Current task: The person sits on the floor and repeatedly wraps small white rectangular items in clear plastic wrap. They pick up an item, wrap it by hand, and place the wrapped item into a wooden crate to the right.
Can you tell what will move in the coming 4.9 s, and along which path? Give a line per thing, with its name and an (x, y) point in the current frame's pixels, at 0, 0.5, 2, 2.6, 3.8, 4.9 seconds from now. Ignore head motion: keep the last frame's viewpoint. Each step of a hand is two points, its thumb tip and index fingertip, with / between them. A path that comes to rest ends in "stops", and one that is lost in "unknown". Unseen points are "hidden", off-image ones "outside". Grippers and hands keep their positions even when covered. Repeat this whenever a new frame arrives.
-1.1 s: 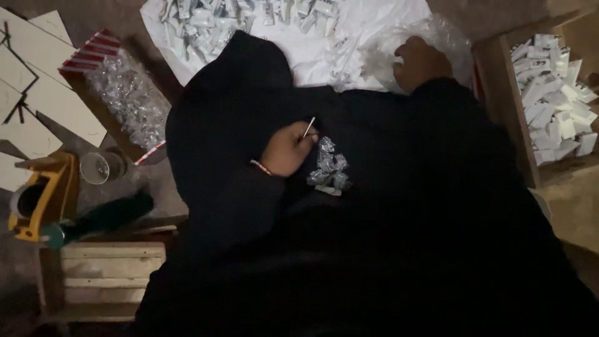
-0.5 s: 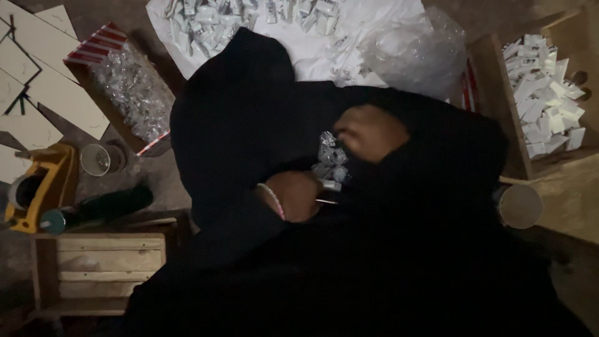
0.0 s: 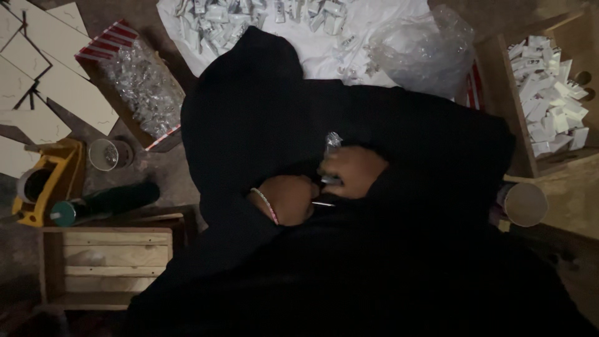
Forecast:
small screwdriver with yellow handle: (320, 204) (321, 186) (269, 174) (270, 172) hidden hidden
small white rectangular plastic piece: (330, 180) (333, 177) (343, 155) (339, 149) (339, 135) hidden
left hand: (307, 208)/(308, 203) (322, 192)/(321, 185) (352, 186)/(323, 154) (347, 178)/(331, 170) (339, 170)/(327, 124) (333, 157)/(333, 132)
right hand: (332, 190)/(329, 176) (338, 171)/(333, 169) (351, 137)/(334, 144) (348, 132)/(332, 138) (349, 123)/(337, 123) (316, 160)/(320, 140)

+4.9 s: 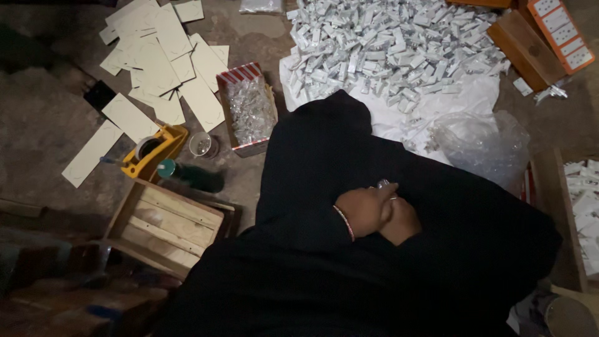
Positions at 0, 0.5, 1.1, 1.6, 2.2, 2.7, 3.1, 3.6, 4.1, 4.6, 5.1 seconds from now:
small white rectangular plastic piece: hidden (388, 211) (395, 196) (401, 192) (403, 191) (394, 194) (389, 194) (384, 193) (397, 190) (384, 200) (378, 192)
left hand: (389, 205)/(395, 185) (391, 204)/(401, 197) (389, 194)/(391, 196) (378, 202)/(381, 200) (378, 203)/(382, 196) (369, 208)/(379, 182) (369, 208)/(379, 183) (381, 203)/(383, 182) (391, 214)/(385, 208) (387, 193)/(386, 185) (375, 187)/(372, 189)
right hand: (369, 210)/(376, 195) (376, 216)/(373, 211) (392, 202)/(384, 190) (408, 189)/(393, 187) (410, 188)/(393, 186) (398, 189)/(380, 191) (393, 192)/(377, 189) (385, 197)/(375, 196) (401, 185)/(385, 188) (368, 210)/(365, 196) (368, 200)/(368, 190)

